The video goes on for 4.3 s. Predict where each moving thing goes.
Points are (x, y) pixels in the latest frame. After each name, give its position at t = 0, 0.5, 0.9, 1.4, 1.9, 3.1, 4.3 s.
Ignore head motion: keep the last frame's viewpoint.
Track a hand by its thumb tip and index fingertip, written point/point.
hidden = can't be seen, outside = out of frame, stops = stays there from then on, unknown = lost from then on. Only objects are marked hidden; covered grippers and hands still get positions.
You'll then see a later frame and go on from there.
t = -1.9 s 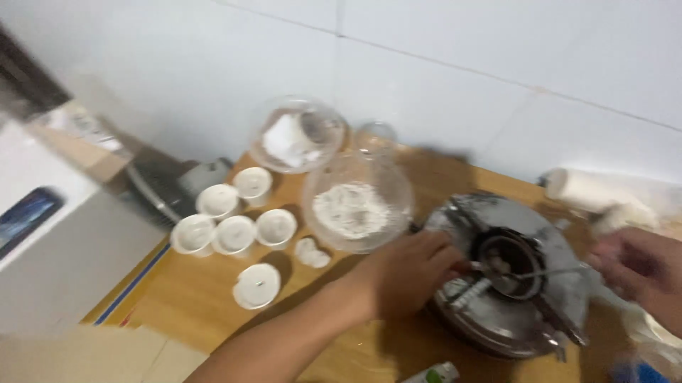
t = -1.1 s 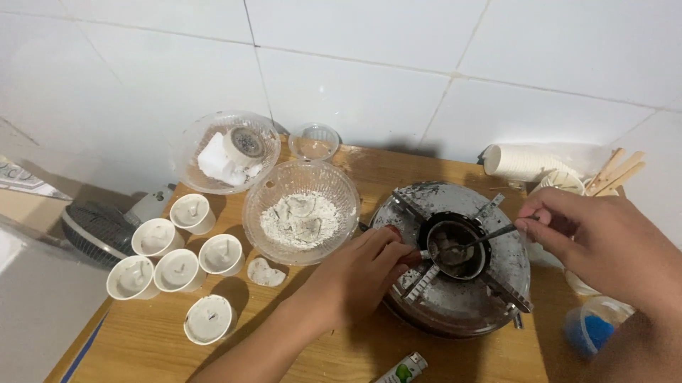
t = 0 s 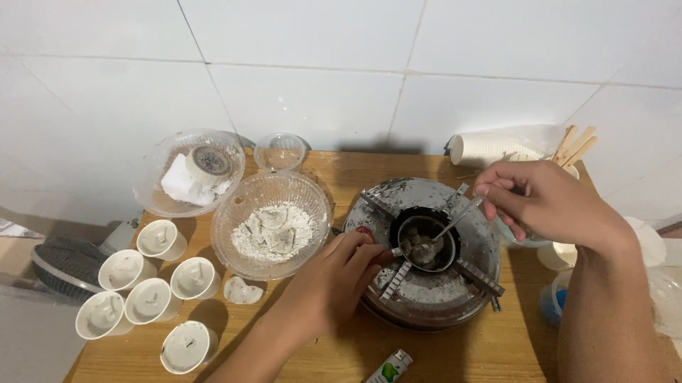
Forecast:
metal spoon: (450, 226) (456, 223) (457, 225) (458, 226) (451, 227) (463, 229) (463, 229)
right hand: (475, 189)/(483, 217) (486, 183)/(492, 213) (488, 190)/(490, 214) (489, 193)/(490, 214) (480, 210)/(467, 216) outside/(680, 139) outside/(665, 140)

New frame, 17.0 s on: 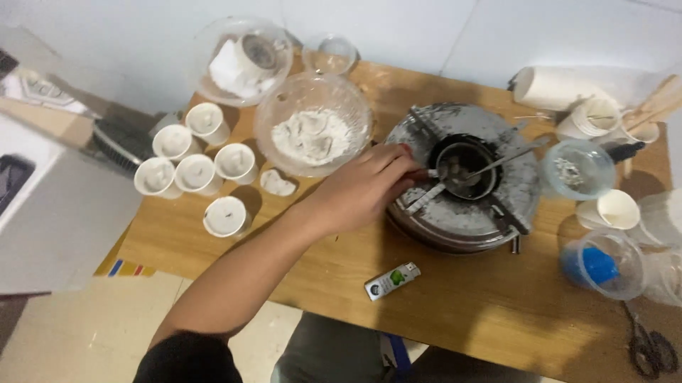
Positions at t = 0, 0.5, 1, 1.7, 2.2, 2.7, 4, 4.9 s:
metal spoon: (499, 163) (499, 163) (499, 163) (512, 155) (509, 156) (505, 161) (524, 159) (517, 160)

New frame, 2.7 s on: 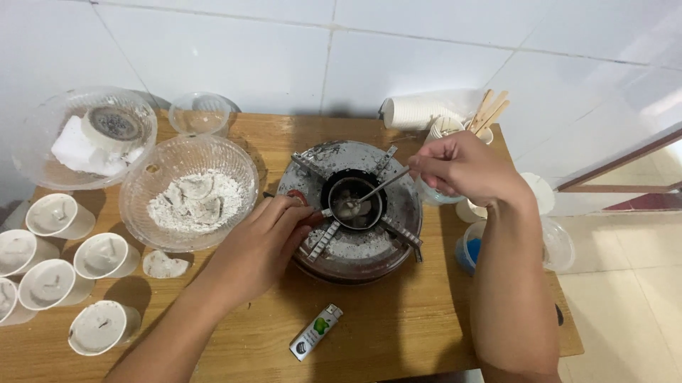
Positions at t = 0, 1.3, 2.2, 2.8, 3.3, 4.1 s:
metal spoon: (378, 188) (394, 183) (390, 184) (385, 189) stops
right hand: (414, 162)/(423, 185) (427, 154)/(439, 174) (420, 155)/(444, 179) (414, 163)/(434, 186) (407, 167)/(438, 190) (405, 168)/(444, 191)

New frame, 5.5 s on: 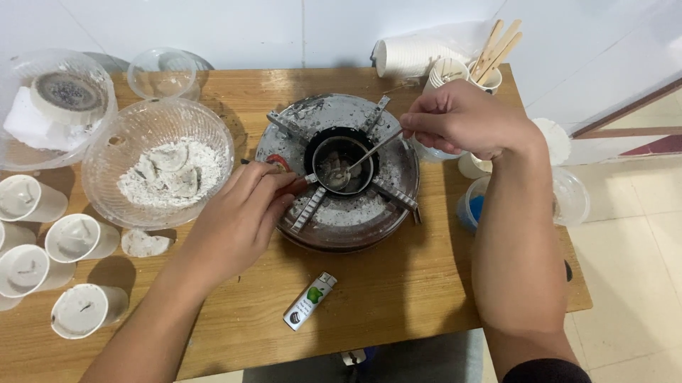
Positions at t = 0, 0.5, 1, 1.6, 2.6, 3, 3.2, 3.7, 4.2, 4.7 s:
metal spoon: (370, 152) (370, 154) (370, 153) (370, 153) (376, 144) (359, 130) (353, 135) (371, 132) (359, 135) (352, 138)
right hand: (398, 121)/(434, 147) (399, 121)/(440, 145) (399, 122)/(430, 148) (399, 120)/(425, 146) (405, 119)/(411, 138) (385, 111)/(383, 118) (370, 126)/(368, 130) (387, 129)/(385, 132) (376, 131)/(376, 134) (373, 138)/(369, 136)

